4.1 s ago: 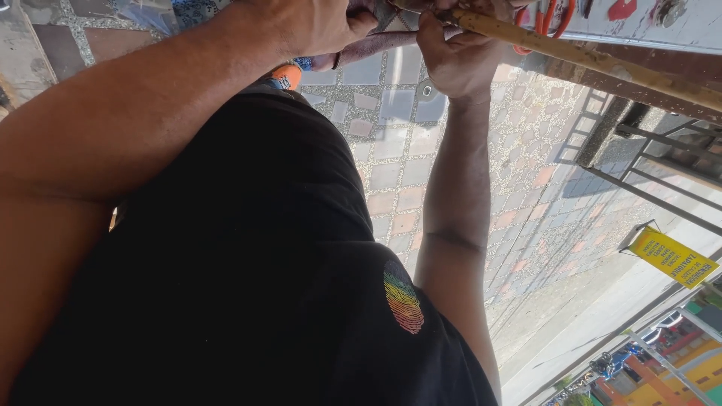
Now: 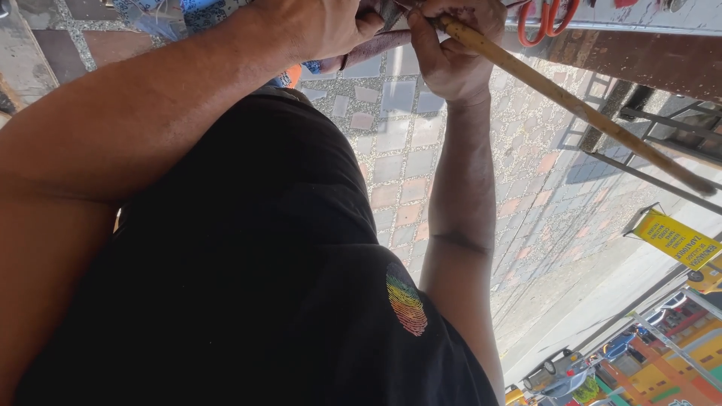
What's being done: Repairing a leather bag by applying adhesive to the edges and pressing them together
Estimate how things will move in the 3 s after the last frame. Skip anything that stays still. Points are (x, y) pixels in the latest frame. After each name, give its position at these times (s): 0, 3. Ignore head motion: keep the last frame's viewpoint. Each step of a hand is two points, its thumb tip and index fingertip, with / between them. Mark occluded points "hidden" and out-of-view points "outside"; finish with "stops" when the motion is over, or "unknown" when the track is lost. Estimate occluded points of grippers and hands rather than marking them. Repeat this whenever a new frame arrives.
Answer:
long wooden-handled glue brush: (558, 95) (507, 116)
right hand: (418, 9)/(437, 15) (431, 2)/(445, 10)

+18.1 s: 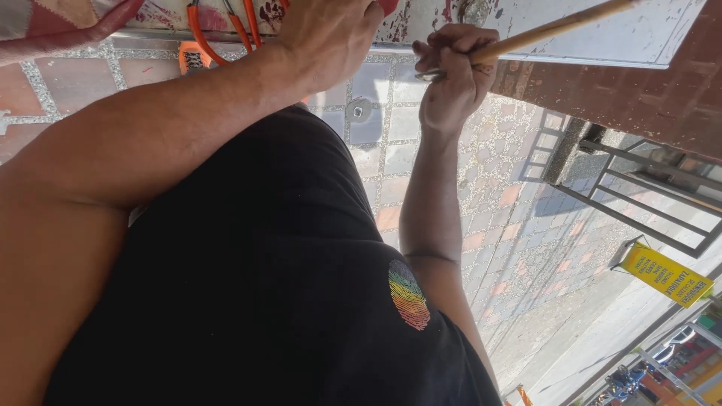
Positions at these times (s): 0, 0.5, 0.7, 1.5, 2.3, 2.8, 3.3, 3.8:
long wooden-handled glue brush: (530, 37) (461, 76) (470, 82) (460, 88) (450, 96) (448, 87) (448, 89) (454, 91)
small red leather patch: (387, 6) (415, 57) (420, 60) (399, 79) (385, 88) (385, 81) (392, 84) (395, 85)
left hand: (359, 23)/(361, 9) (387, 68)/(403, 50) (397, 77)/(401, 63) (370, 67)/(410, 43) (358, 71)/(376, 57) (362, 75)/(372, 58) (361, 75)/(373, 62) (365, 86)/(369, 81)
right hand: (442, 53)/(456, 49) (406, 68)/(425, 77) (414, 71)/(438, 83) (387, 86)/(413, 102) (375, 94)/(399, 112) (376, 87)/(400, 104) (389, 88)/(413, 96) (378, 92)/(410, 102)

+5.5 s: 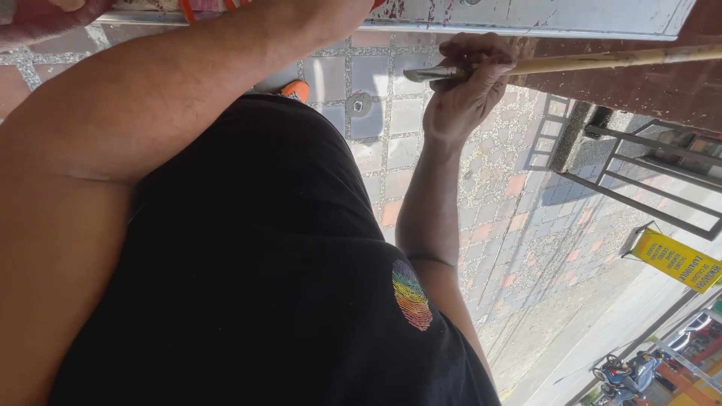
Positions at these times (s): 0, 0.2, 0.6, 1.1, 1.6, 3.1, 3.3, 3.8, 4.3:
long wooden-handled glue brush: (575, 62) (579, 102) (586, 1) (541, 32) (552, 49) (592, 16) (577, 32) (640, 34) hidden
right hand: (508, 64)/(470, 45) (488, 42)/(477, 33) outside outside outside outside outside outside outside

